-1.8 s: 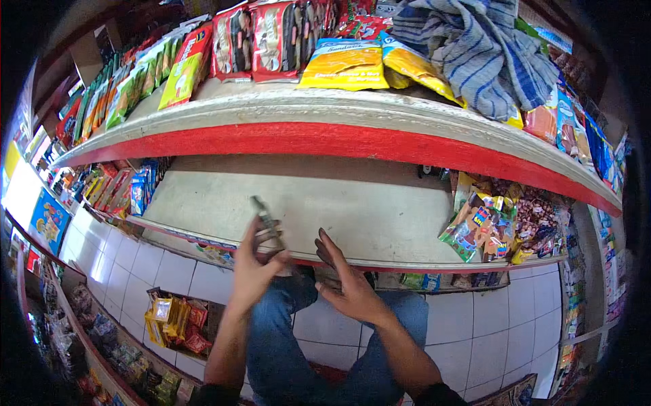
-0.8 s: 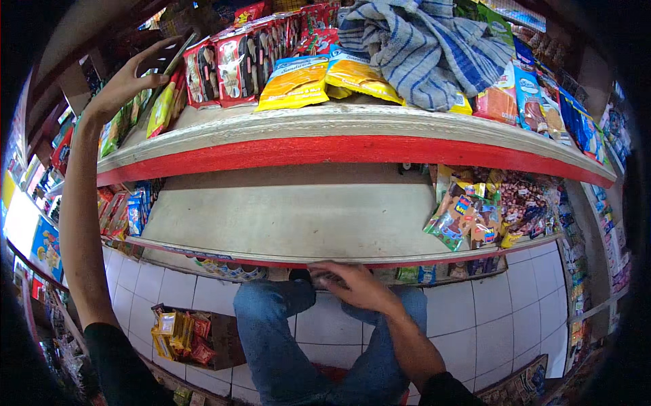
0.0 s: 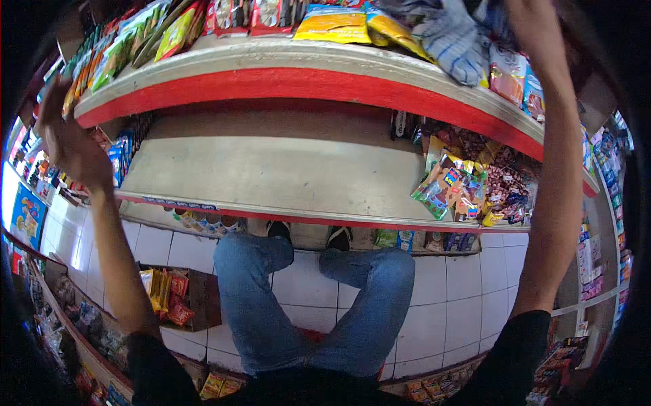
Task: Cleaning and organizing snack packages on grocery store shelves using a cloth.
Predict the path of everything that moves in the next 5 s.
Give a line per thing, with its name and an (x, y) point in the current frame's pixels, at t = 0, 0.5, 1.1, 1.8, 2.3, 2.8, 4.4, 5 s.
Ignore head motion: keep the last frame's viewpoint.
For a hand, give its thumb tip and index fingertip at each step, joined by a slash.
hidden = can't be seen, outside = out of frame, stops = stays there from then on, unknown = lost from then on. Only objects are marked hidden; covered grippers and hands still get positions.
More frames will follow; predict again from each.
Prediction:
blue striped cloth: (456, 32) (566, 152) (445, 246) (337, 265) (297, 226) (298, 239) (418, 170) (400, 172)
blue and yellow snack packet: (499, 109) (521, 152) (360, 318) (343, 317) (389, 273) (464, 19) hidden hidden
red plastic stool: (313, 337) (313, 337) hidden hidden hidden hidden (245, 376) (261, 377)
left hand: (54, 121)/(60, 80) (349, 269)/(347, 229) (373, 269)/(375, 249) (327, 290)/(345, 285) (288, 221)/(308, 209) (293, 235)/(296, 225) (241, 363)/(242, 356) (272, 400)/(275, 404)
right hand: outside (521, 157)/(535, 95) (435, 221)/(445, 192) (347, 328)/(354, 311) (393, 277)/(413, 228) (471, 9)/outside (431, 157)/(427, 148) (392, 171)/(387, 166)

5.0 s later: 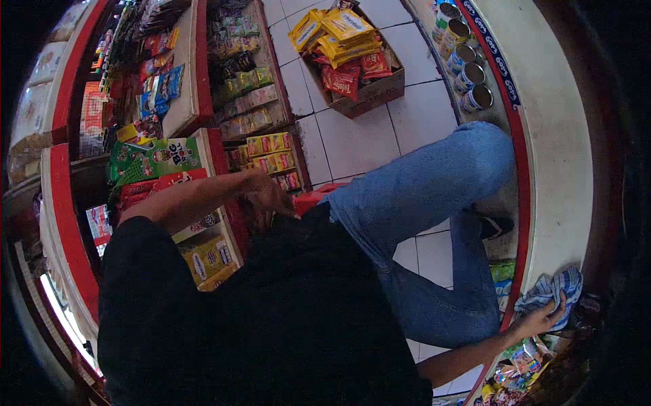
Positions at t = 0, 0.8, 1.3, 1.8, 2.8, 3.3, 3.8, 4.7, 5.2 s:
blue striped cloth: (552, 294) (552, 289) (558, 277) (561, 201) (551, 167) (548, 181) (542, 198) (537, 187) (587, 182)
yellow Chocolatos pack: (347, 23) (347, 23) (347, 23) (347, 23) (347, 23) (347, 23) (347, 23) (340, 11) (522, 90)
red plastic stool: (313, 201) (314, 195) (388, 204) stops
left hand: (290, 219)/(286, 218) (267, 246)/(276, 241) (345, 156)/(342, 151) (291, 89)/(293, 92) (305, 58)/(307, 63) (304, 58)/(307, 65) (309, 36)/(295, 41) (327, 8)/(324, 12) (523, 71)/(526, 70)
right hand: (557, 300)/(562, 292) (556, 293)/(562, 286) (558, 271)/(573, 276) (555, 215)/(568, 187) (556, 181)/(562, 153) (553, 198)/(559, 164) (547, 218)/(551, 183) (542, 212)/(547, 173) (591, 187)/(613, 172)

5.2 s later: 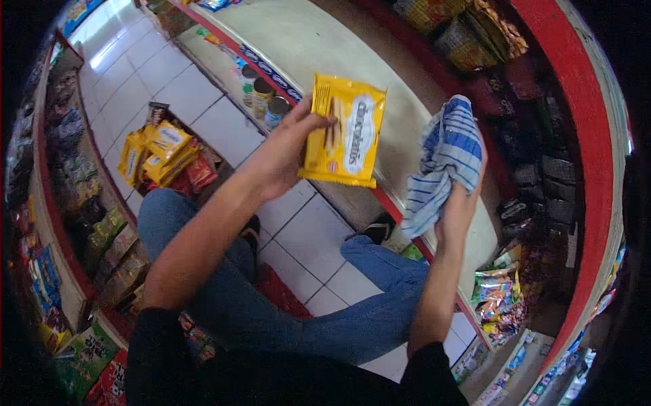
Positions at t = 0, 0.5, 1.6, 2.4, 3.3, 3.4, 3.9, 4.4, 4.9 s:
blue striped cloth: (446, 162) (367, 185) (366, 191) (368, 189) (381, 176) (368, 183) (405, 180) (415, 179) (394, 192)
yellow Chocolatos pack: (344, 132) (343, 162) (371, 149) (371, 149) (352, 163) (339, 195) (359, 170) (363, 176) (351, 149)
left hand: (337, 118)/(341, 108) (323, 133)/(367, 148) (347, 166)/(372, 177) (344, 140)/(381, 155) (339, 131)/(376, 145) (355, 159)/(375, 169) (372, 171)/(374, 157) (372, 191)/(374, 166) (341, 124)/(364, 138)
right hand: (452, 165)/(470, 132) (362, 209)/(367, 162) (354, 237)/(350, 174) (362, 220)/(362, 167) (374, 200)/(378, 152) (357, 213)/(354, 159) (402, 195)/(400, 158) (416, 189)/(415, 155) (380, 201)/(392, 164)

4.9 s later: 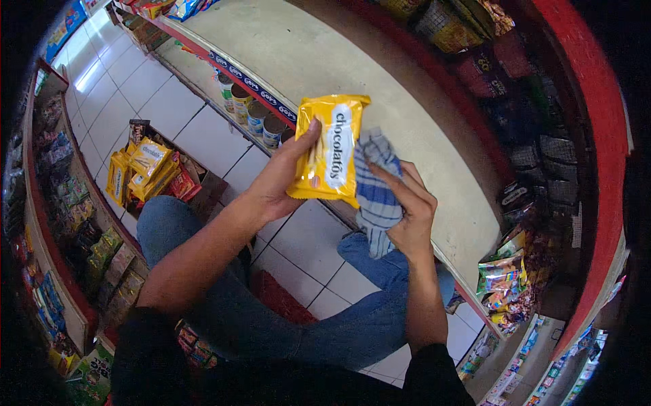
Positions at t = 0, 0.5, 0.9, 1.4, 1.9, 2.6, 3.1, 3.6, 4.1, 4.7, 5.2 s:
blue striped cloth: (378, 191) (373, 188) (383, 179) (360, 187) (334, 195) (366, 182) (368, 185) (377, 184) (368, 189) (351, 188) (363, 202)
yellow Chocolatos pack: (331, 148) (334, 156) (339, 174) (340, 156) (326, 141) (311, 145) (331, 189) (332, 185) (326, 188) (318, 152) (315, 141)
left hand: (315, 123)/(342, 135) (327, 133)/(341, 143) (338, 146)/(351, 154) (334, 146)/(346, 142) (302, 115)/(348, 141) (282, 98)/(343, 115) (339, 152)/(358, 162) (336, 141)/(356, 164) (336, 141)/(356, 164) (291, 109)/(339, 128) (279, 103)/(325, 118)
right hand: (365, 202)/(373, 161) (364, 200)/(365, 160) (364, 196)/(372, 152) (364, 218)/(343, 177) (347, 223)/(312, 198) (372, 212)/(349, 191) (346, 212)/(367, 144) (367, 190)/(375, 151) (359, 196)/(367, 155) (332, 213)/(352, 156) (353, 198)/(368, 148)

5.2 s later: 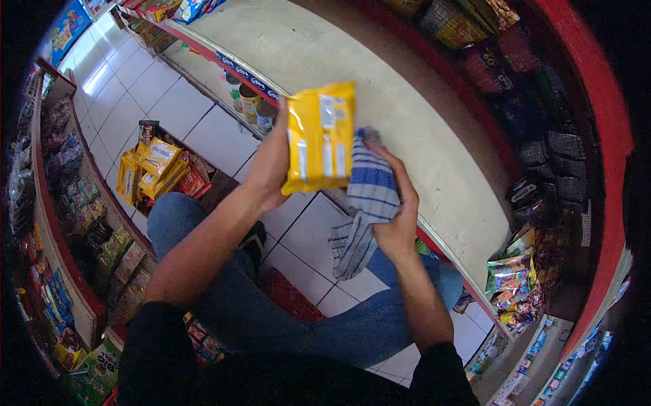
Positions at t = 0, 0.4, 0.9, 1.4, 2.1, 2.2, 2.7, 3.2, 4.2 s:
blue striped cloth: (368, 198) (368, 186) (347, 185) (337, 190) (369, 181) (382, 171) (383, 157) stops
yellow Chocolatos pack: (320, 138) (336, 148) (322, 155) (338, 149) (350, 213) (362, 171) (358, 159) (359, 158) (349, 148)
left hand: (283, 101)/(329, 115) (308, 124)/(343, 129) (305, 114)/(357, 130) (316, 132)/(355, 146) (341, 138)/(378, 153) (344, 126)/(385, 143) (343, 120)/(373, 130) (352, 128)/(375, 134) (356, 133)/(370, 132)
right hand: (358, 194)/(372, 144) (354, 195)/(380, 141) (344, 226)/(341, 155) (333, 237)/(330, 165) (350, 198)/(372, 145) (360, 181)/(388, 134) (363, 178)/(382, 138) (366, 171)/(379, 128) (362, 184)/(372, 131)

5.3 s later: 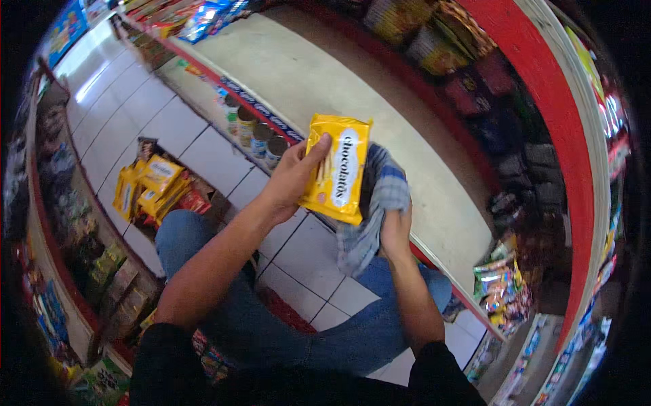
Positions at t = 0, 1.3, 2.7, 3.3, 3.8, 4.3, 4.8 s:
blue striped cloth: (376, 208) (366, 228) (346, 270) (349, 260) (371, 259) (388, 234) (374, 239)
yellow Chocolatos pack: (337, 167) (473, 198) (496, 179) stops
left hand: (327, 136)/(337, 149) (377, 245)/(366, 239) (360, 287)/(352, 285) (360, 277)/(355, 274) (383, 221)/(387, 218) (224, 126)/(230, 122) (148, 196)/(169, 157)
right hand: (379, 202)/(383, 171) (490, 202)/(496, 187) (508, 177)/(516, 167) (503, 174)/(513, 164) (369, 262)/(382, 202) (392, 236)/(409, 183) (376, 240)/(390, 187)

